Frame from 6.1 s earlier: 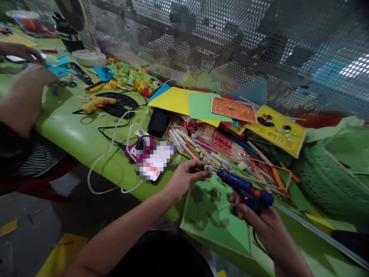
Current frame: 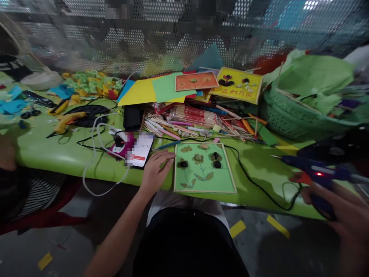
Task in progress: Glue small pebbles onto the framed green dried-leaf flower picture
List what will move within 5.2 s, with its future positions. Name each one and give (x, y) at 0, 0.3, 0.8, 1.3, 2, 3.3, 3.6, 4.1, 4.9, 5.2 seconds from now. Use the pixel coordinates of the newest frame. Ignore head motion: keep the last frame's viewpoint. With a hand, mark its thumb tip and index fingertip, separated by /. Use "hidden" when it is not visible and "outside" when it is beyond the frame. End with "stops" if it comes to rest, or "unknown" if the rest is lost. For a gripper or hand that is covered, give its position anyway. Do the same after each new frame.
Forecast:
blue hot glue gun: (318, 174) (277, 155) (269, 156) stops
small grey pebble: hidden hidden hidden hidden (219, 129) (207, 129) (203, 131) (202, 132) (204, 136) (204, 137)
left hand: (172, 161)/(176, 158) (171, 160)/(175, 158) (172, 161)/(176, 159) (174, 163)/(179, 159) (174, 163)/(180, 158) (205, 132)/(208, 124) (204, 129)/(206, 130) (203, 133)/(204, 130) (205, 136)/(208, 134) (205, 136)/(207, 134)
right hand: (304, 184)/(307, 191) (271, 164)/(270, 163) (272, 159)/(272, 165) (270, 157)/(270, 156) (216, 131)/(212, 127) (211, 130)/(207, 130) (207, 136)/(204, 130) (206, 138)/(203, 135) (204, 139)/(209, 143) (205, 138)/(209, 143)

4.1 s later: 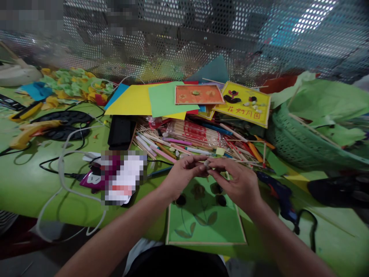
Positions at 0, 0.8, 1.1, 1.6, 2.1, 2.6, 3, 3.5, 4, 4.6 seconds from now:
left hand: (210, 167)/(208, 159) (212, 170)/(213, 165) (211, 170)/(213, 165) (213, 169)/(213, 163) (211, 170)/(213, 164) (209, 165)/(204, 161) (212, 166)/(213, 165) (208, 169)/(209, 167) (210, 168)/(210, 167) (211, 169)/(212, 167)
right hand: (211, 171)/(208, 167) (208, 170)/(214, 174) (210, 168)/(213, 174) (209, 171)/(215, 174) (209, 170)/(213, 175) (207, 169)/(208, 161) (210, 170)/(207, 164) stops

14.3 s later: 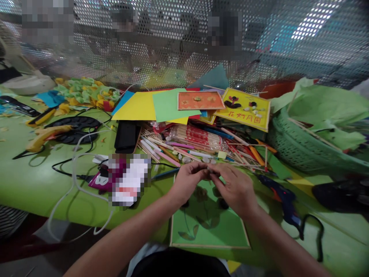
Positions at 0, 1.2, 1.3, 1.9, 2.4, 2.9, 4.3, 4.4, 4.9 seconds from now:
left hand: (214, 171)/(214, 169) (209, 169)/(209, 171) (208, 169)/(209, 171) (208, 170)/(206, 171) (214, 166)/(212, 168) (212, 170)/(212, 167) (210, 173)/(211, 172) stops
right hand: (213, 172)/(208, 168) (212, 171)/(209, 167) (212, 171)/(209, 168) (212, 171)/(212, 166) (213, 171)/(214, 168) (214, 172)/(216, 177) (214, 173)/(216, 181) stops

